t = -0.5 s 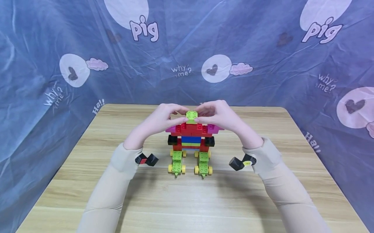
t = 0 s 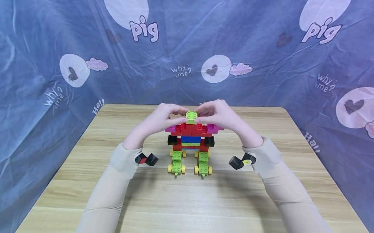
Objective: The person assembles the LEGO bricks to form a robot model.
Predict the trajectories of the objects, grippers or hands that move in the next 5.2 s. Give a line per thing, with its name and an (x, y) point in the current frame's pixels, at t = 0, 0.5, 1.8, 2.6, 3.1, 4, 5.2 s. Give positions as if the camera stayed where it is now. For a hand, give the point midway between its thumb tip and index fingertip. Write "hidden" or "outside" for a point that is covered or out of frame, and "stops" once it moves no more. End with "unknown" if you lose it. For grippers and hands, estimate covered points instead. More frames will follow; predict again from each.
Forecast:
right hand: (198, 117) (198, 118) (198, 119) (208, 108) (224, 100) (225, 113) (223, 115)

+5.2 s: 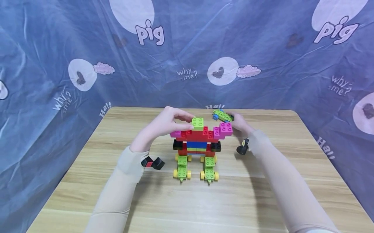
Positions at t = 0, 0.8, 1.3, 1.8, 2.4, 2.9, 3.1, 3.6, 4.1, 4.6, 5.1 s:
green car base with blue wheels: (223, 116) (225, 117) (230, 111) (224, 102) (208, 101) (200, 110) (199, 112) (198, 118) stops
left hand: (197, 122) (197, 123) (197, 123) (196, 122) (196, 95) (198, 103) (197, 106) (195, 111) unknown
right hand: (230, 119) (233, 120) (238, 113) (232, 104) (216, 103) (208, 112) (207, 114) (205, 118) (205, 120) stops

